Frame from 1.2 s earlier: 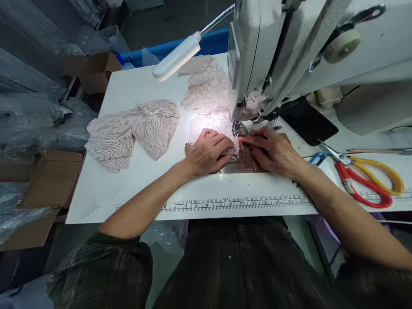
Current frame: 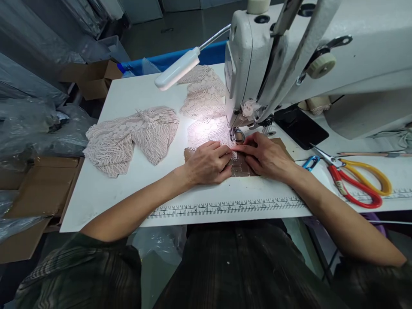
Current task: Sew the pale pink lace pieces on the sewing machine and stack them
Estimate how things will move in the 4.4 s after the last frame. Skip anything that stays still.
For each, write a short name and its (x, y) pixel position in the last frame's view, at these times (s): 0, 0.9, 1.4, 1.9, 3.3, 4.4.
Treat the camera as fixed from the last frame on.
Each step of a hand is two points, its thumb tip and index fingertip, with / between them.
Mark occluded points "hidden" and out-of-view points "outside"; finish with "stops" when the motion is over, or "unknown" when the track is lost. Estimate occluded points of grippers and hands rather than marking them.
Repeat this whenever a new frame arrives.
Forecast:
pale pink lace piece: (211, 133) (207, 132) (205, 129) (204, 127) (208, 120) (208, 120)
pale pink lace piece: hidden hidden hidden hidden (139, 140) (211, 168)
left hand: (231, 165)/(229, 160) (231, 163)/(232, 148) (231, 158)/(233, 143) (232, 158)/(233, 142) (154, 132)/(151, 140) (196, 154)/(190, 157)
right hand: (247, 155)/(232, 150) (242, 155)/(232, 147) (250, 150)/(239, 145) (245, 145)/(247, 137) (249, 148)/(248, 139) (249, 151)/(241, 145)

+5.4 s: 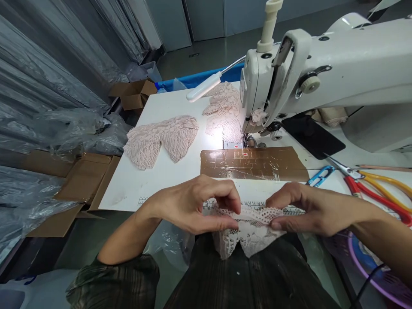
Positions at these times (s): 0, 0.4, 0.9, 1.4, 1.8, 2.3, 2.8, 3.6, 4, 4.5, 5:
pale pink lace piece: (248, 230) (241, 170) (241, 168) (248, 168) (236, 168) (229, 171) stops
left hand: (237, 228)/(235, 220) (227, 154)/(229, 150) (233, 138)/(234, 138) (237, 186)/(245, 160) (230, 166)/(234, 150) (227, 163)/(224, 146) (229, 163)/(222, 144) (229, 169)/(224, 150) (228, 167)/(224, 151) (229, 169)/(224, 151) (228, 168)/(222, 148)
right hand: (274, 232)/(277, 237) (256, 157)/(258, 162) (256, 157)/(259, 157) (259, 150)/(263, 152) (238, 146)/(243, 149) (253, 158)/(244, 155) (250, 162)/(239, 153) (249, 160)/(239, 150) (250, 161)/(241, 151) (250, 158)/(241, 148) (259, 161)/(244, 155)

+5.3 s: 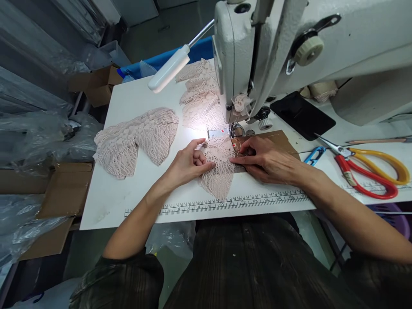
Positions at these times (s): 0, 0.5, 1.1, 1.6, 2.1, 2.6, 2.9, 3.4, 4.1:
pale pink lace piece: (219, 167) (218, 171) (219, 171) (221, 167) (221, 166) (221, 166) (221, 163) (222, 158) (220, 152)
left hand: (216, 165)/(206, 141) (225, 155)/(224, 153) (228, 156)/(228, 144) (226, 151)/(228, 139) (226, 150)/(231, 138) (226, 150)/(231, 138) (228, 152)/(231, 149) (228, 151)/(230, 143) (223, 139)/(228, 131)
right hand: (243, 164)/(228, 165) (243, 164)/(228, 163) (243, 163)/(230, 163) (242, 158)/(230, 155) (242, 157)/(231, 155) (242, 159)/(230, 155) (243, 158)/(231, 154) (242, 153)/(230, 148) (240, 151)/(231, 145)

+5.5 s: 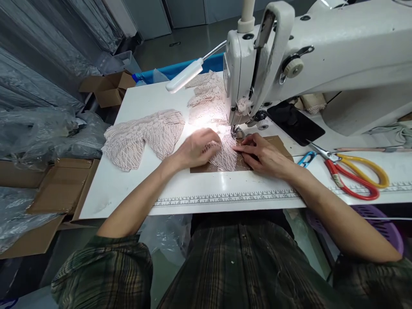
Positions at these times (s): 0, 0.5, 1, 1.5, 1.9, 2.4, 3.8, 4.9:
pale pink lace piece: (221, 149) (221, 145) (219, 146) (221, 144) (220, 144) (219, 142) (216, 140) (216, 139)
left hand: (217, 148)/(217, 144) (227, 159)/(222, 163) (225, 152)/(229, 150) (228, 160)/(230, 161) (225, 165)/(230, 167) (228, 166)/(230, 168) (231, 155)/(231, 155) (231, 155)/(231, 157)
right hand: (243, 155)/(232, 150) (232, 171)/(233, 166) (242, 158)/(232, 154) (245, 161)/(232, 160) (244, 152)/(232, 148) (245, 153)/(232, 152) (250, 144)/(241, 138) (248, 152)/(234, 151)

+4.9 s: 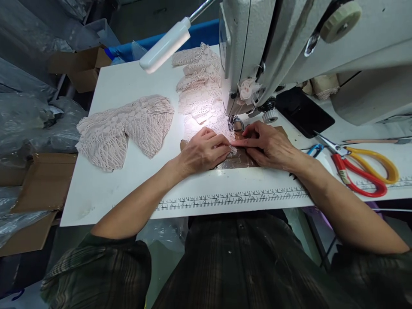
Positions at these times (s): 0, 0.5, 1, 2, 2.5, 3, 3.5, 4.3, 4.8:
pale pink lace piece: (201, 100) (201, 100) (201, 100) (201, 100) (201, 100) (201, 100) (192, 75) stops
pale pink lace piece: (211, 131) (209, 127) (206, 125) (201, 119) (201, 117) (206, 113) (203, 116) stops
pale pink lace piece: hidden hidden hidden hidden hidden hidden (124, 130) (133, 132) (90, 130)
left hand: (228, 151)/(228, 153) (226, 154)/(229, 151) (227, 154)/(228, 145) (229, 152)/(228, 134) (229, 152)/(228, 132) (220, 125)/(218, 106) (208, 95)/(209, 78) (134, 127)/(134, 137) (40, 109)/(63, 123)
right hand: (247, 146)/(232, 145) (243, 147)/(230, 143) (241, 143)/(230, 135) (248, 138)/(241, 132) (244, 131)/(243, 128) (251, 136)/(246, 132) (249, 137)/(243, 130) (218, 168)/(212, 163) (157, 152)/(147, 137)

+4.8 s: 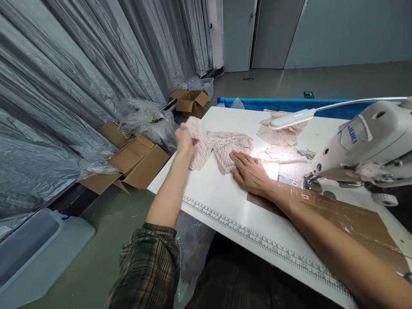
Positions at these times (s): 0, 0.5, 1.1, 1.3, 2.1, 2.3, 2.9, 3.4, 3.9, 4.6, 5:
pale pink lace piece: (196, 137) (169, 144) (292, 265) (301, 261) (300, 213) (302, 215) (312, 216) (283, 209) (272, 202) (270, 200) (268, 199)
left hand: (190, 120)/(192, 130) (169, 142)/(175, 143) (299, 222)/(275, 180) (286, 218)/(275, 186) (293, 156)/(300, 156) (289, 173)/(296, 177) (280, 209)/(291, 202) (293, 193)/(277, 172) (274, 194)/(269, 174) (270, 195)/(269, 173) (268, 200)/(271, 172)
right hand: (232, 171)/(228, 156) (229, 186)/(233, 150) outside outside/(356, 308) (333, 203)/(321, 205) (331, 207)/(320, 208) (338, 210)/(336, 208) (315, 189)/(299, 189) (308, 207)/(294, 194) (313, 208)/(292, 197) (312, 211)/(291, 200)

